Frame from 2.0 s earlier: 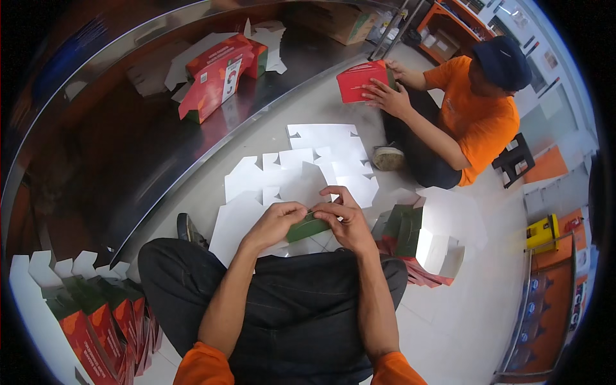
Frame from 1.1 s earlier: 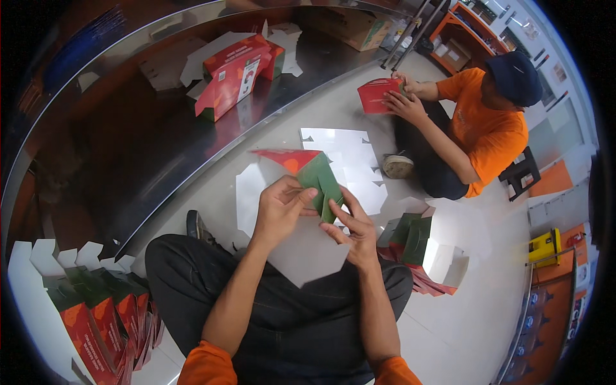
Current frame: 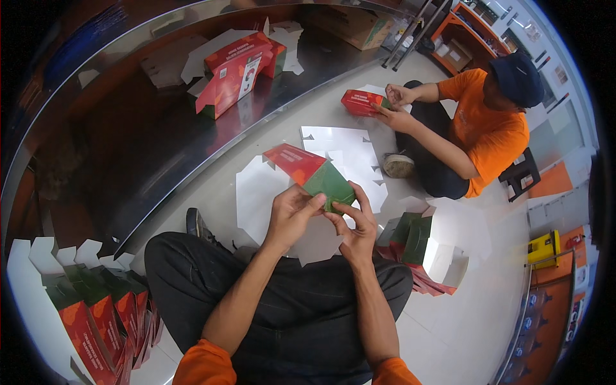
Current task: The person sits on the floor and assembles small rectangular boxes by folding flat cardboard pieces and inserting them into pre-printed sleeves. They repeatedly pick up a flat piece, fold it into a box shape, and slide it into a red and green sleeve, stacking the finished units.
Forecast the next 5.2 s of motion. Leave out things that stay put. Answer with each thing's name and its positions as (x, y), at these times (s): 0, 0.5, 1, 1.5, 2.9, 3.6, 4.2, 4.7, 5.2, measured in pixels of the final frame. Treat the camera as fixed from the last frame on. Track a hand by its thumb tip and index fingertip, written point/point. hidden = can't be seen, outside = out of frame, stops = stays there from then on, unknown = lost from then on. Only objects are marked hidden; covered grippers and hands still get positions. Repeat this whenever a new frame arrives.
red and green cardboard box: (314, 185) (313, 188) (311, 185) (321, 203) (310, 193) (330, 193) (310, 193) (485, 211) (448, 241)
left hand: (321, 194)/(323, 190) (314, 187)/(319, 187) (319, 195)/(321, 189) (345, 249)/(349, 227) (308, 227)/(315, 207) (293, 192)/(294, 174) (292, 202)/(297, 185) (366, 273)/(376, 256) (414, 238)/(416, 220)
right hand: (329, 214)/(334, 203) (328, 214)/(333, 205) (313, 222)/(348, 184) (376, 211)/(384, 180) (329, 210)/(333, 199) (353, 195)/(352, 195) (314, 219)/(315, 196) (478, 261)/(505, 236) (433, 269)/(439, 256)

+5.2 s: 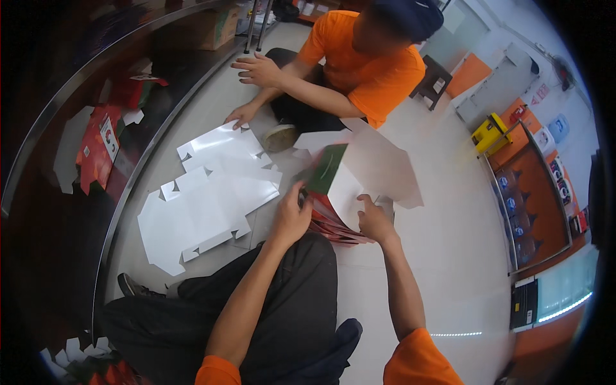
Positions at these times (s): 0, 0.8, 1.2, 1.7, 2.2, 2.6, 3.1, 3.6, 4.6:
red and green cardboard box: (354, 181) (374, 184) (339, 182) stops
red and green cardboard box: (197, 214) (197, 214) (185, 218) (192, 214) (190, 229) (184, 228) (161, 203) stops
left hand: (311, 198)/(304, 180) (210, 259)/(203, 240) (209, 239)/(207, 240) (187, 220)/(186, 219) (198, 232)/(202, 229) (174, 218)/(180, 214) (149, 208)/(151, 198) (155, 215)/(152, 201) (172, 216)/(170, 206)
right hand: (359, 214)/(360, 199) (376, 210)/(373, 200) (263, 230)/(258, 214) (225, 195)/(224, 180) (213, 226)/(210, 221) (194, 228)/(193, 199) (182, 248)/(169, 225) (181, 243)/(177, 210) (185, 237)/(187, 213)

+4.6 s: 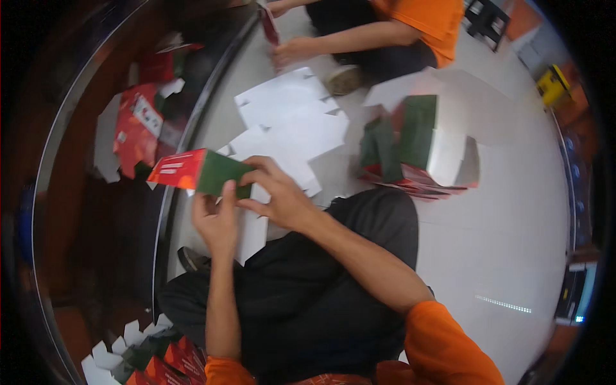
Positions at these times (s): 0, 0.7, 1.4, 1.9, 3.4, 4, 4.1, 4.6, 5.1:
red and green cardboard box: (212, 178) (228, 214) (223, 188) (252, 183) (501, 148) (458, 134) (456, 138) (457, 137) (442, 131)
red and green cardboard box: (269, 154) (269, 154) (269, 154) (269, 154) (269, 154) (269, 154) (269, 154) (269, 154) (243, 184)
left hand: (226, 185)/(222, 174) (211, 182)/(225, 176) (237, 188)/(230, 172) (243, 208)/(243, 188) (282, 204)/(281, 187) (380, 208)/(363, 152) (416, 194)/(401, 126) (430, 177)/(408, 174) (285, 209)/(274, 192)
right hand: (244, 205)/(243, 179) (267, 214)/(233, 202) (249, 204)/(249, 160) (263, 181)/(267, 166) (521, 184)/(535, 146) (497, 171)/(498, 138) (492, 171)/(496, 138) (493, 157)/(496, 136) (512, 192)/(512, 172)

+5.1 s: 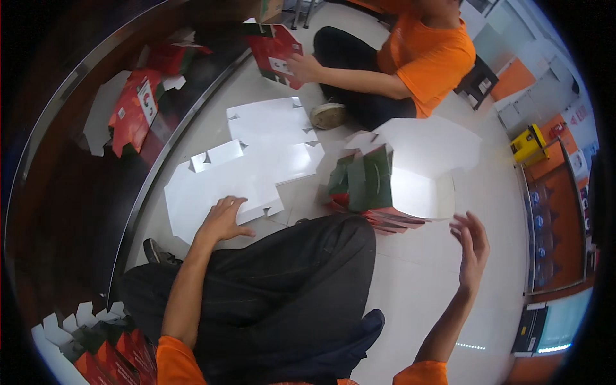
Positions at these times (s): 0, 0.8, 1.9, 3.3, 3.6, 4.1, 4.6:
red and green cardboard box: (221, 190) (233, 202) (228, 181) (218, 191) (213, 186) (221, 181) (220, 180)
left hand: (255, 221)/(248, 204) (246, 209)/(250, 205) (231, 175)/(229, 161) (222, 174)/(226, 167) (213, 172)/(216, 162) (218, 173)/(216, 159) (227, 175)/(227, 166)
right hand: (465, 228)/(467, 212) (272, 193)/(274, 187) (254, 205)/(245, 179) (271, 196)/(258, 182) (264, 204)/(249, 183) (251, 220)/(240, 189) (256, 208)/(249, 188)

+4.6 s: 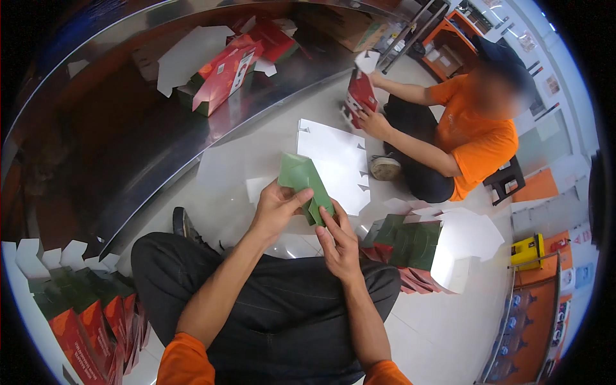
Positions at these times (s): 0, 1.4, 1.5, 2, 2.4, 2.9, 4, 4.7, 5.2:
red and green cardboard box: (289, 188) (292, 192) (304, 180) (484, 259) (447, 253) (439, 259) (435, 257) (449, 276) (451, 272)
stack of nested red and green boxes: (419, 250) (419, 250) (419, 250) (419, 250) (419, 250) (421, 257) (418, 255) (430, 270) (432, 270)
left hand: (309, 190)/(308, 180) (309, 211)/(320, 189) (331, 237)/(347, 222) (337, 254)/(353, 243) (343, 243)/(347, 228) (397, 219)/(378, 219) (383, 207)/(372, 199) (422, 222)/(412, 228) (446, 241)/(436, 245)
right hand: (318, 230)/(319, 210) (317, 223)/(324, 199) (336, 222)/(347, 194) (501, 289)/(512, 262) (495, 279)/(490, 266) (434, 284)/(420, 275) (423, 286)/(413, 280) (424, 292)/(416, 278) (429, 288)/(421, 277)

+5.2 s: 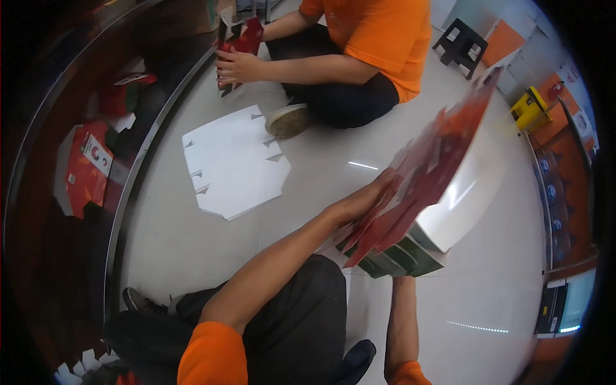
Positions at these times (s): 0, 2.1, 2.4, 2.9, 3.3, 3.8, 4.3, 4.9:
stack of nested red and green boxes: (412, 207) outside outside outside outside outside hidden hidden
pile of flat white box blanks: (235, 162) (235, 162) (235, 162) (235, 162) (235, 162) (235, 162) (237, 169) (215, 197)
left hand: (395, 170)/(395, 175) outside outside unknown
right hand: (423, 228)/(407, 216) outside outside outside outside (184, 323)/(188, 309) (289, 178)/(304, 162) (273, 196)/(284, 194)

